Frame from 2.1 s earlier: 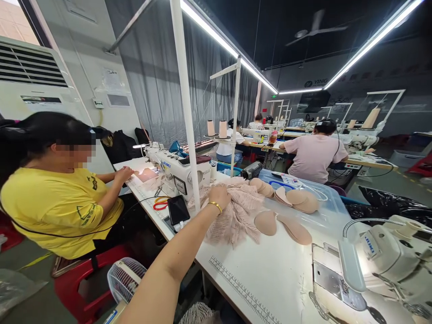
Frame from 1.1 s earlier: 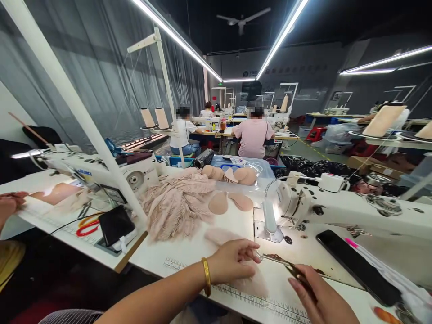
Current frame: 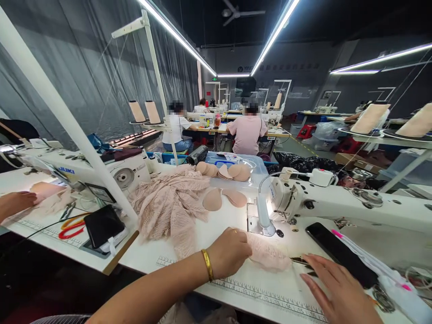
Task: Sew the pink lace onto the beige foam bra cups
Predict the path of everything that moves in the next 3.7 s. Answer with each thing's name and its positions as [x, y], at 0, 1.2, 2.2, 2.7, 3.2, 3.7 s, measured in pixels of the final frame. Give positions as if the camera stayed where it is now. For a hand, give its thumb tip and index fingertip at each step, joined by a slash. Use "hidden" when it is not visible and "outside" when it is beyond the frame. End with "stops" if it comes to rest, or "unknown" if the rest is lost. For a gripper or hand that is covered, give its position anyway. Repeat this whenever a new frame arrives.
pink lace piece: [267, 253] [241, 276] [243, 263] [253, 268] [262, 282] [236, 219]
beige foam bra cup: [212, 200] [212, 200] [220, 197] [230, 230] [236, 275] [252, 240]
left hand: [246, 257]/[248, 259] [235, 241]/[235, 244] [232, 195]/[230, 191] [245, 217]/[246, 213] [256, 269]/[256, 238] [249, 252]/[245, 247]

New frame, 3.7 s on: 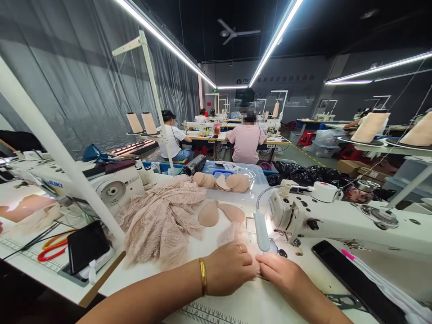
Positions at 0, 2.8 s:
pink lace piece: [235, 238] [261, 261]
beige foam bra cup: [252, 265] [259, 251]
left hand: [249, 278]/[245, 273] [254, 242]/[254, 241]
right hand: [266, 267]/[251, 264] [278, 262]/[271, 262]

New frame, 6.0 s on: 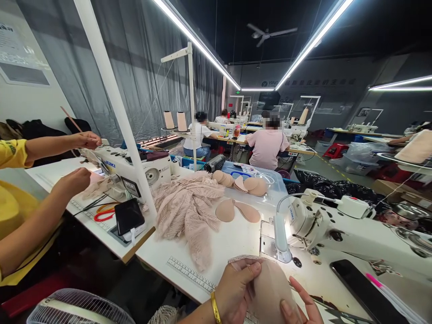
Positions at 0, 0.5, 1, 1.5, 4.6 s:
pink lace piece: [247, 274] [250, 266] [288, 302] [289, 291] [280, 274]
beige foam bra cup: [271, 290] [275, 288] [289, 305] [287, 284] [280, 268]
left hand: [263, 263]/[266, 262] [272, 258]/[268, 260] outside/[266, 310] [282, 298]/[276, 292] [263, 257]/[271, 258]

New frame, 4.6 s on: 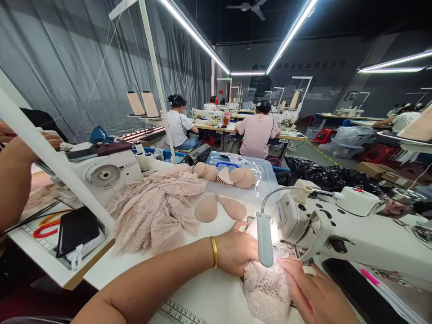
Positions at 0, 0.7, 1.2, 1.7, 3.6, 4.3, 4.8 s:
pink lace piece: [266, 288] [279, 268] [283, 268] [281, 267] [280, 268] [278, 267] [275, 267]
beige foam bra cup: [266, 281] [271, 272] [270, 273] [271, 270] [273, 267] [271, 265] [269, 267]
left hand: [247, 265]/[256, 265] [238, 316]/[248, 282] unknown
right hand: [292, 278]/[280, 265] [293, 274]/[286, 277] [289, 279]/[280, 281] [288, 280]/[292, 297] [291, 264]/[288, 264] [292, 266]/[290, 265] [289, 272]/[282, 269]

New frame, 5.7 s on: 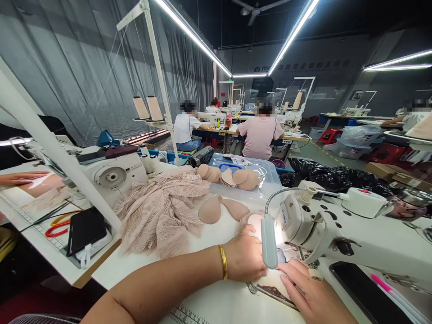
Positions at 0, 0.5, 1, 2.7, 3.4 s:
pink lace piece: [258, 230] [242, 226] stops
beige foam bra cup: [260, 234] [256, 224] stops
pink lace piece: hidden [176, 258] outside hidden [238, 263]
beige foam bra cup: [210, 210] [210, 210] [210, 210] [230, 273] [243, 259]
left hand: [266, 267]/[256, 266] [246, 301]/[242, 276] [213, 312]/[220, 282] [216, 267]/[213, 264] unknown
right hand: [284, 275]/[275, 271] [288, 283]/[276, 273] [254, 310]/[247, 296] unknown

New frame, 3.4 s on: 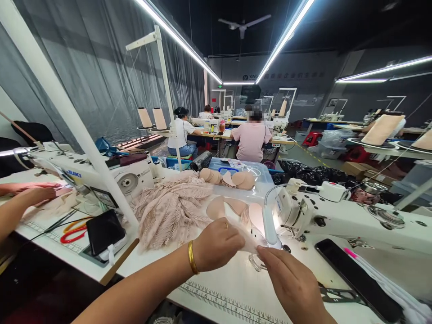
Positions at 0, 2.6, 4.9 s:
pink lace piece: [248, 241] [269, 253] [239, 270]
beige foam bra cup: [248, 245] [265, 250] [261, 292]
right hand: [269, 262]/[255, 251] [282, 252]/[273, 252] unknown

